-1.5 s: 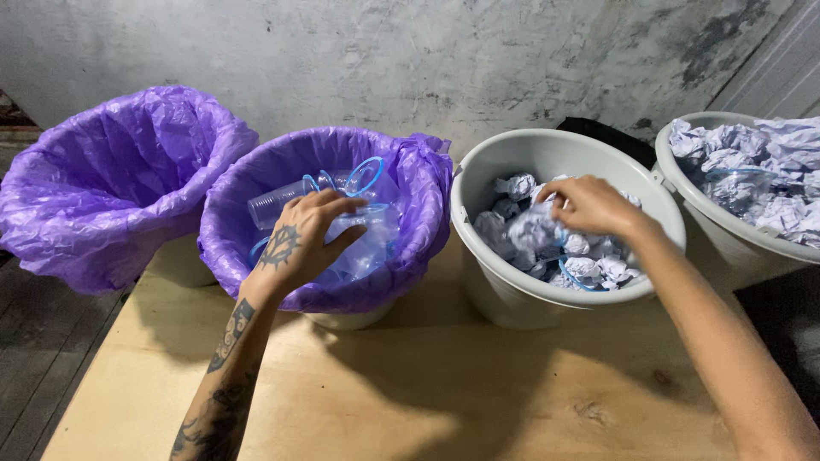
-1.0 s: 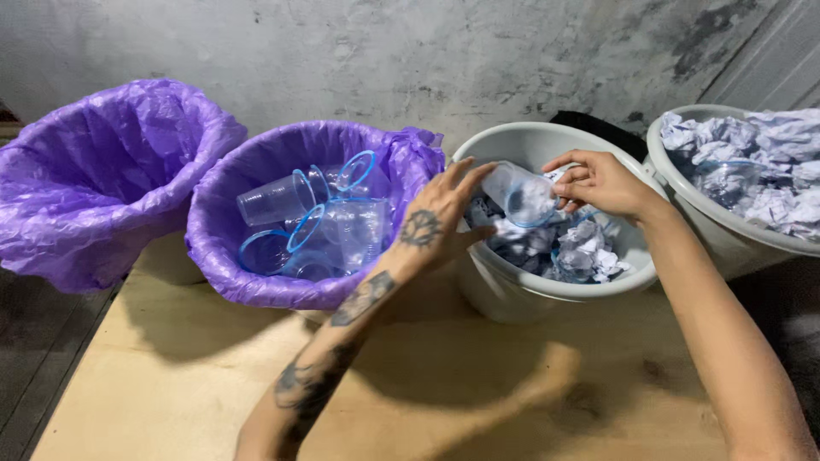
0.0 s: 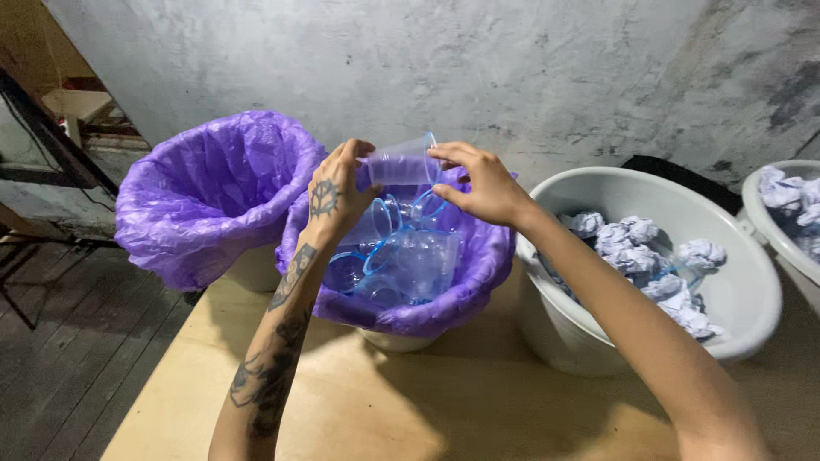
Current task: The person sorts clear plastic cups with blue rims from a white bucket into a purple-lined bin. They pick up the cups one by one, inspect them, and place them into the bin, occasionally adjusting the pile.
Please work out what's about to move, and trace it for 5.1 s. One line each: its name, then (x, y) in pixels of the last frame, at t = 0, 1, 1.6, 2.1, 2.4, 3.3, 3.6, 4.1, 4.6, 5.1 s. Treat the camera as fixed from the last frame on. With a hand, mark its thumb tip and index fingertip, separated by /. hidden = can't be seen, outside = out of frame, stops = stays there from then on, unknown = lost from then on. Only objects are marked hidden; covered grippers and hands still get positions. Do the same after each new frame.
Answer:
clear plastic cup with blue rim: (402, 161) (399, 192) stops
clear plastic cup with blue rim: hidden hidden (671, 267) (660, 262) (646, 210) (591, 195) (566, 220) (387, 205) (364, 235) (357, 238)
left hand: (382, 188)/(370, 148) (383, 178)/(375, 161) (568, 269)/(574, 244) (574, 267)/(580, 245) (577, 236)/(571, 193) (567, 198)/(558, 163) (530, 216)/(525, 184) (364, 193)/(373, 174) (339, 231)/(355, 201) (356, 227)/(345, 197)
right hand: (435, 190)/(429, 153) (445, 186)/(443, 166) (675, 235)/(665, 226) (678, 242)/(678, 235) (691, 222)/(691, 214) (648, 239)/(653, 219) (657, 268)/(663, 243) (425, 279)/(427, 215) (396, 285)/(387, 254) (370, 300)/(364, 263)

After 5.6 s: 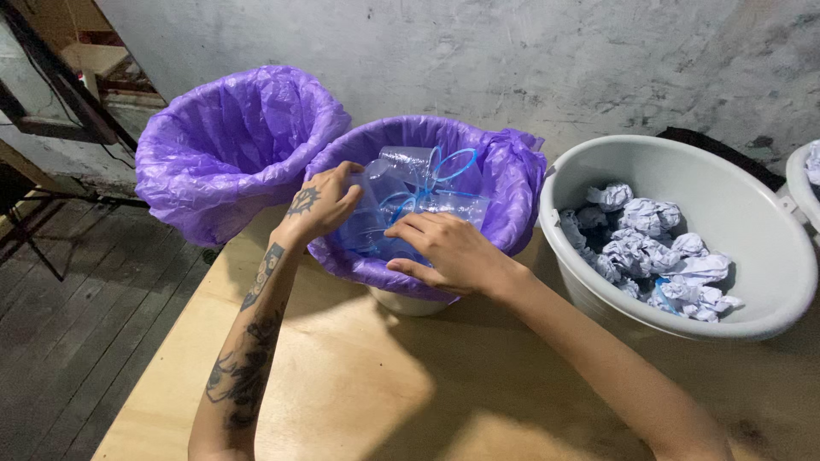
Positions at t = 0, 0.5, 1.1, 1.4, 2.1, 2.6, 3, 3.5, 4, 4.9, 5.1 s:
clear plastic cup with blue rim: hidden hidden hidden hidden hidden hidden hidden hidden hidden (624, 228) (643, 229)
left hand: (356, 186)/(356, 169) (381, 204)/(351, 161) (483, 203)/(484, 179) (623, 249)/(624, 235) (607, 246)/(613, 245) (599, 247)/(607, 243) (599, 243)/(606, 242) (598, 246)/(602, 246) (601, 248)/(601, 246) (608, 243)/(621, 184) (615, 242)/(619, 179)
right hand: (390, 268)/(392, 235) (388, 276)/(396, 247) (589, 208)/(586, 186) (639, 232)/(631, 221) (647, 226)/(628, 211) (590, 225)/(577, 224) (588, 252)/(594, 237) (589, 256)/(592, 236) (594, 243)/(594, 237) (665, 210)/(651, 201) (684, 209)/(671, 202)

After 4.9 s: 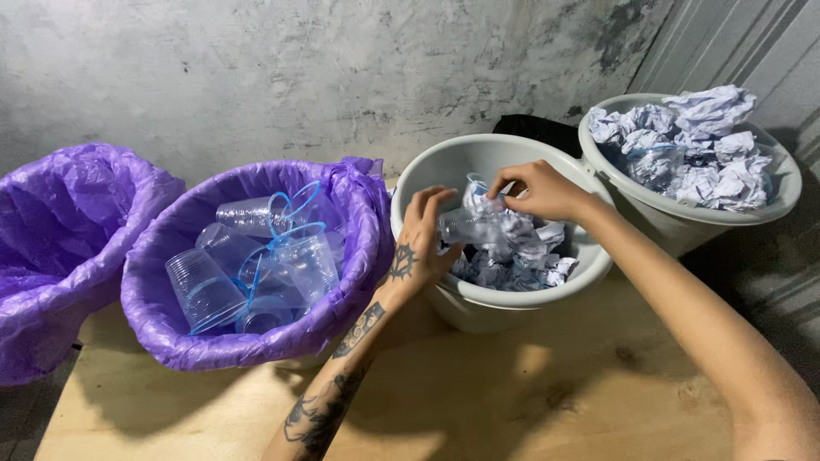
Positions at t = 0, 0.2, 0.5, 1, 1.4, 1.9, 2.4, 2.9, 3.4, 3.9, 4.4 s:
clear plastic cup with blue rim: (474, 227) (487, 225) (491, 212) (453, 185) (250, 171) (228, 240) (243, 257) stops
clear plastic cup with blue rim: hidden hidden hidden hidden hidden (478, 219) (478, 219) (478, 219) (478, 219) (475, 216) (469, 196)
left hand: (462, 245)/(454, 191) (467, 242)/(451, 187) (467, 226)/(455, 194) (421, 190)/(406, 148) (236, 191)/(210, 145) (252, 270)/(214, 228) (251, 270)/(235, 242) (273, 254)/(231, 199) (453, 261)/(448, 215) (468, 263)/(466, 207) (461, 218)/(439, 178)
right hand: (504, 202)/(492, 196) (516, 198)/(505, 194) (524, 201)/(511, 172) (503, 183)/(486, 152) (311, 212)/(297, 133) (269, 227)/(233, 193) (270, 260)/(226, 220) (343, 197)/(319, 129) (492, 201)/(489, 198) (483, 222)/(490, 219) (511, 182)/(498, 206)

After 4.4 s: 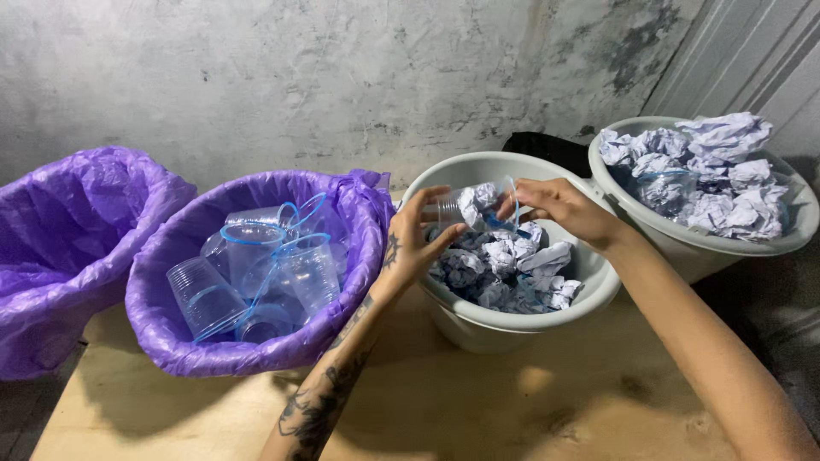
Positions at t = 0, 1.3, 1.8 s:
clear plastic cup with blue rim: (477, 207) (412, 226) (205, 297)
left hand: (468, 229)/(449, 189) (413, 236)/(407, 181) (238, 309)/(216, 249)
right hand: (520, 196)/(506, 219) (475, 250)/(468, 189) (291, 310)/(283, 249)

